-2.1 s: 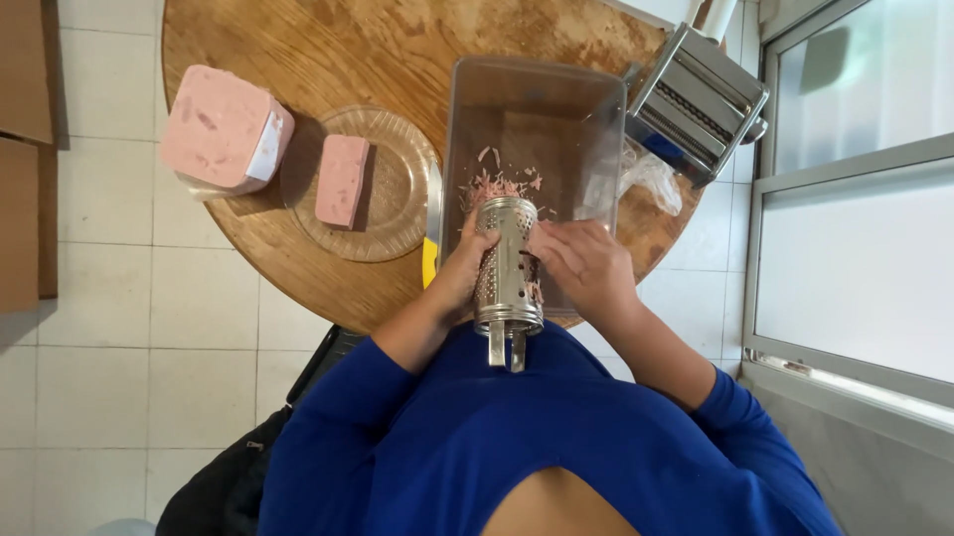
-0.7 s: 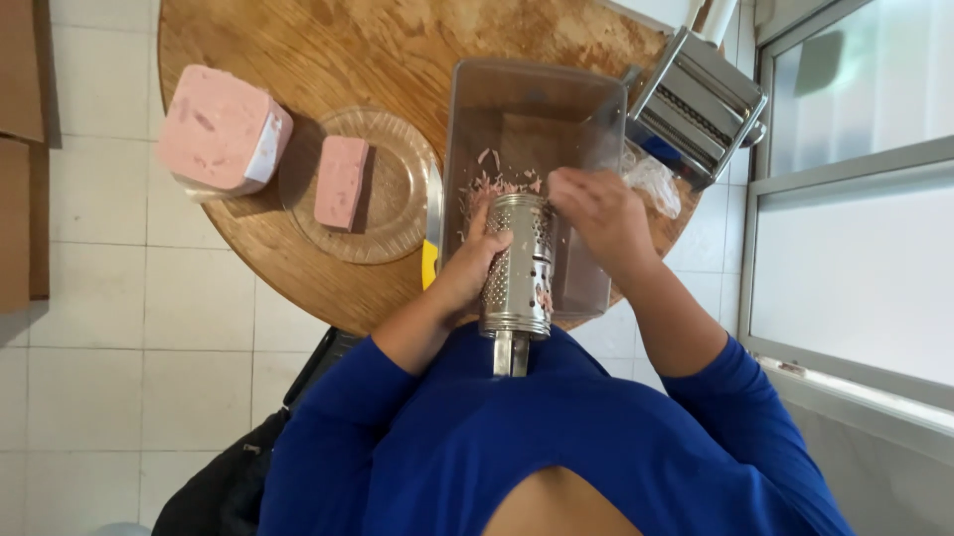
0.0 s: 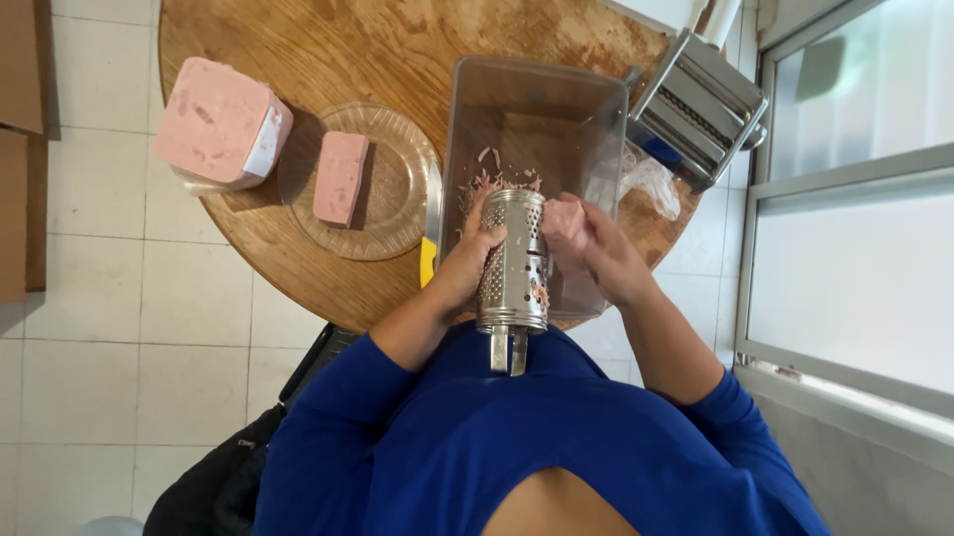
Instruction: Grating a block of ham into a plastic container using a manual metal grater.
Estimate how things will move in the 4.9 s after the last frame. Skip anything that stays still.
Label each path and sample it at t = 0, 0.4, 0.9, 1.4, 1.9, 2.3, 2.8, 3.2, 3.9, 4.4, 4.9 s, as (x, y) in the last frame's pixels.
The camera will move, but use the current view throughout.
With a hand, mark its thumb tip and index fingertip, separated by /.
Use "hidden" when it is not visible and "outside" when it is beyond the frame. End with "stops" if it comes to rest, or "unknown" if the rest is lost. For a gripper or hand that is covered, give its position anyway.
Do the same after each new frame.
small pink ham chunk: (565, 228) (570, 222) (562, 219) (551, 214) (558, 213) (552, 225) (546, 232) (543, 228) (552, 204) (552, 197) (551, 196)
left hand: (507, 223)/(490, 185) (506, 223)/(487, 182) (510, 231)/(488, 192) (515, 231)/(494, 195) (520, 232)/(497, 186) (513, 223)/(486, 186) (517, 227)/(492, 181) (503, 213)/(479, 182) (523, 227)/(490, 193) (534, 227)/(491, 186) (523, 226)/(492, 195)
right hand: (572, 250)/(568, 209) (562, 248)/(575, 194) (557, 215)/(553, 192) (547, 211)/(544, 191) (556, 214)/(558, 188) (546, 223)/(550, 202) (536, 234)/(543, 209) (531, 231)/(539, 206) (538, 209)/(549, 183) (546, 196)/(545, 182) (545, 188)/(537, 185)

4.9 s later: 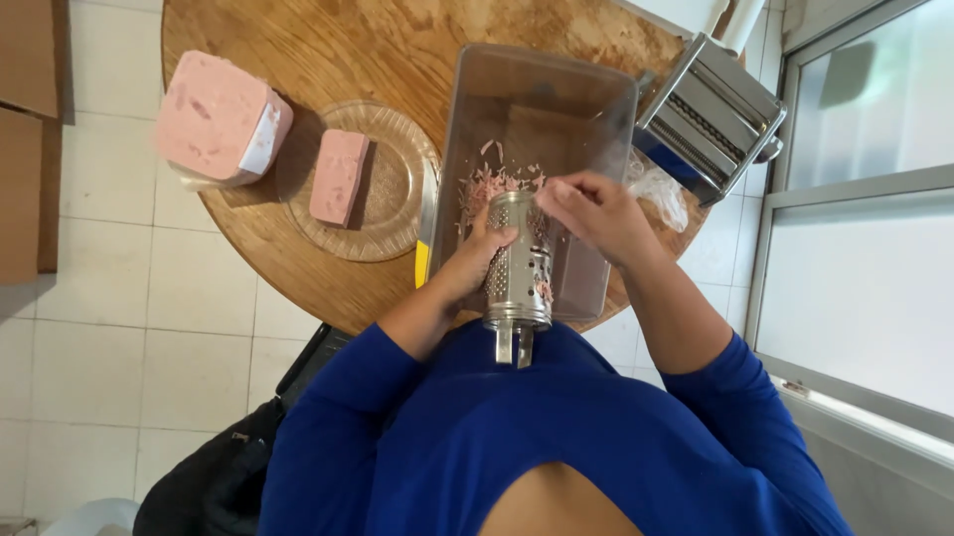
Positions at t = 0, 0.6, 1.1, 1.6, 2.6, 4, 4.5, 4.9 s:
cylindrical metal grater: (519, 264) (511, 278) (508, 255) (489, 246) (488, 240) (507, 250) (507, 256) (511, 260)
small pink ham chunk: (559, 198) (576, 246) (548, 237) (565, 220) (576, 218) (559, 200) (556, 214) (556, 200)
left hand: (531, 226)/(500, 195) (495, 234)/(523, 253) (517, 218)/(489, 194) (464, 189)/(507, 226) (479, 193)/(485, 195) (511, 208)/(486, 187) (504, 216)/(493, 196) (516, 220)/(495, 196)
right hand: (554, 190)/(546, 186) (589, 225)/(560, 215) (550, 237)/(543, 217) (569, 211)/(563, 198) (584, 217)/(578, 196) (549, 211)/(545, 187) (551, 223)/(545, 204) (552, 210)/(545, 185)

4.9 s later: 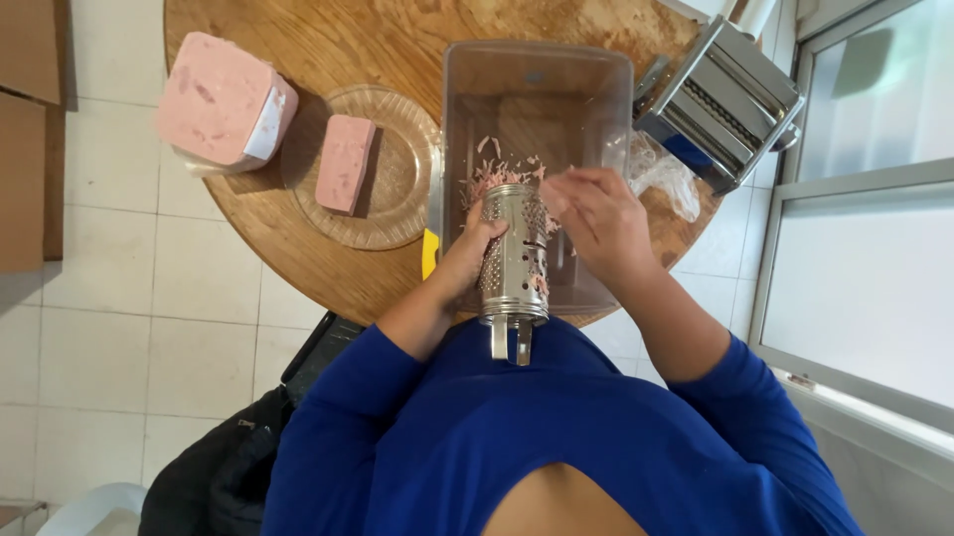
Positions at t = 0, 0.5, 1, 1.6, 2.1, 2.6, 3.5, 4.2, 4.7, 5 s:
small pink ham chunk: (560, 195) (563, 192) (563, 189) (556, 227) (549, 237) (550, 233) (551, 218) (590, 209) (576, 218) (576, 229)
left hand: (520, 216)/(498, 191) (522, 220)/(495, 192) (517, 228)/(495, 195) (521, 222)/(496, 192) (513, 230)/(496, 199) (511, 228)/(495, 201) (518, 220)/(494, 192) (505, 219)/(498, 192) (500, 219)/(496, 189) (508, 222)/(494, 189)
right hand: (556, 204)/(549, 179) (558, 197)/(549, 180) (565, 193)/(555, 177) (552, 229)/(548, 218) (546, 243)/(540, 231) (547, 235)/(543, 226) (549, 219)/(543, 211) (594, 214)/(595, 172) (559, 266)/(583, 184) (564, 246)/(569, 206)

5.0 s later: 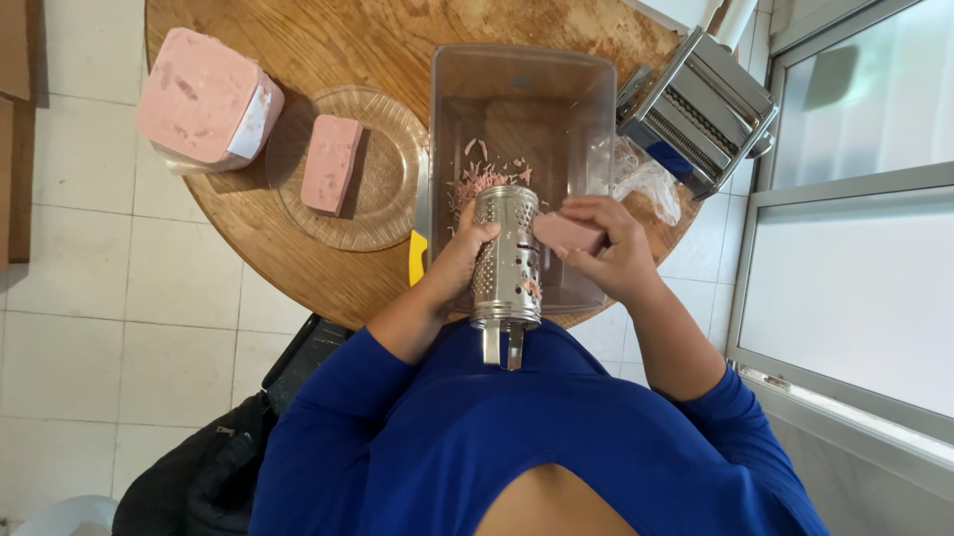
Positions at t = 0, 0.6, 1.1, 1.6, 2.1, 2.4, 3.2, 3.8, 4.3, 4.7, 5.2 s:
small pink ham chunk: (568, 234) (564, 195) (549, 201) (554, 194) (539, 201) (538, 228) (539, 225) (533, 217) (553, 202) (540, 210) (553, 196)
left hand: (502, 226)/(488, 194) (522, 230)/(493, 196) (522, 232)/(493, 200) (508, 228)/(488, 196) (516, 235)/(489, 196) (497, 222)/(489, 195) (519, 209)/(505, 186) (503, 218)/(494, 196) (522, 218)/(510, 185) (510, 219)/(503, 191) (517, 219)/(510, 184)
right hand: (556, 250)/(562, 211) (557, 202)/(558, 173) (535, 205)/(540, 177) (545, 200)/(551, 173) (532, 203)/(536, 179) (532, 234)/(535, 211) (532, 234)/(535, 214) (529, 217)/(531, 201) (547, 201)/(547, 187) (532, 209)/(536, 200) (543, 197)/(544, 184)

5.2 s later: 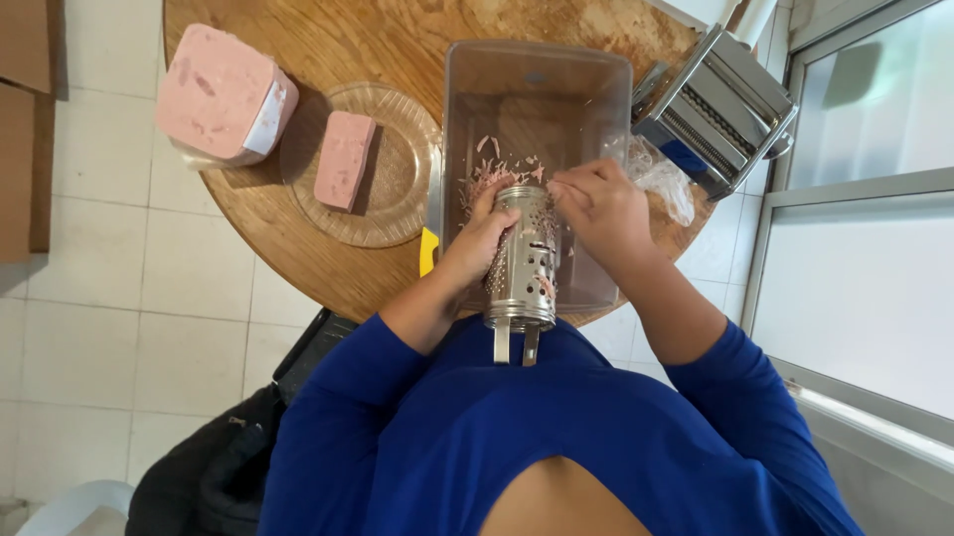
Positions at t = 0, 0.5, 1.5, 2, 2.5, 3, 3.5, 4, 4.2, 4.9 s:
small pink ham chunk: (565, 191) (565, 198) (562, 219) (549, 236) (587, 195) (573, 227) (570, 246) (563, 235) (558, 209) (563, 247)
left hand: (529, 213)/(522, 177) (531, 211)/(520, 176) (524, 211)/(515, 175) (519, 216)/(511, 180) (519, 211)/(510, 174) (512, 209)/(511, 174) (519, 214)/(516, 184) (518, 218)/(511, 187) (519, 221)/(510, 185) (509, 224)/(506, 188)
right hand: (555, 192)/(556, 179) (555, 200)/(555, 186) (556, 219)/(551, 204) (540, 236)/(536, 223) (608, 193)/(592, 172) (560, 241)/(571, 201) (559, 252)/(561, 225) (560, 230)/(549, 214) (553, 205)/(548, 186) (556, 242)/(550, 227)

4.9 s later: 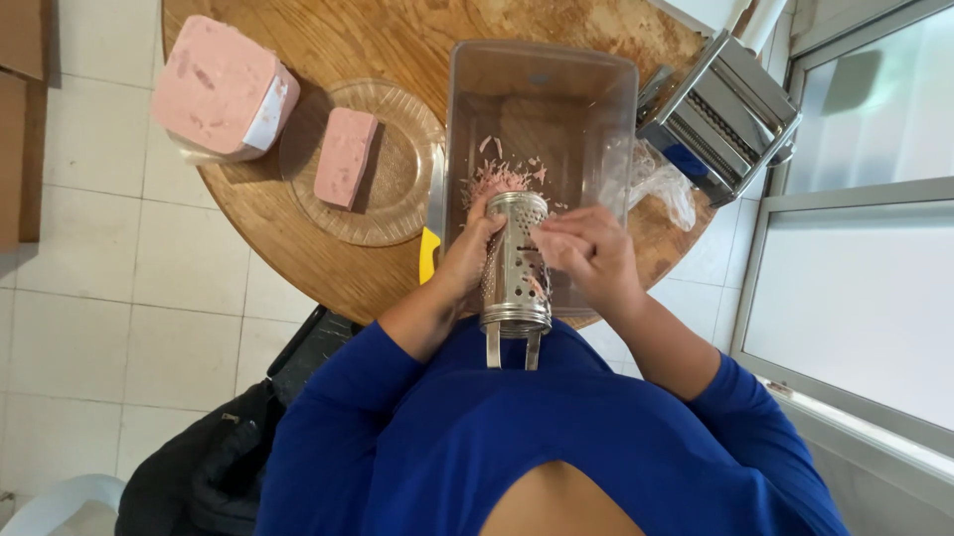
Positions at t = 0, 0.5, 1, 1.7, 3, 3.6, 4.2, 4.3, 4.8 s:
small pink ham chunk: (559, 246) (552, 243) (564, 233) (551, 225) (568, 200) (582, 198) (567, 219) (570, 217) (569, 225)
left hand: (505, 222)/(502, 186) (495, 218)/(491, 186) (509, 221)/(510, 190) (516, 224)/(514, 193) (507, 219)/(512, 186) (509, 223)/(514, 183) (508, 214)/(510, 177) (506, 211)/(511, 177) (524, 217)/(526, 184)
right hand: (552, 240)/(546, 225) (546, 238)/(540, 220) (565, 223)/(552, 212) (546, 216)/(540, 203) (576, 194)/(564, 193) (605, 179)/(580, 171) (551, 257)/(560, 185) (555, 258)/(563, 183) (564, 228)/(553, 200)

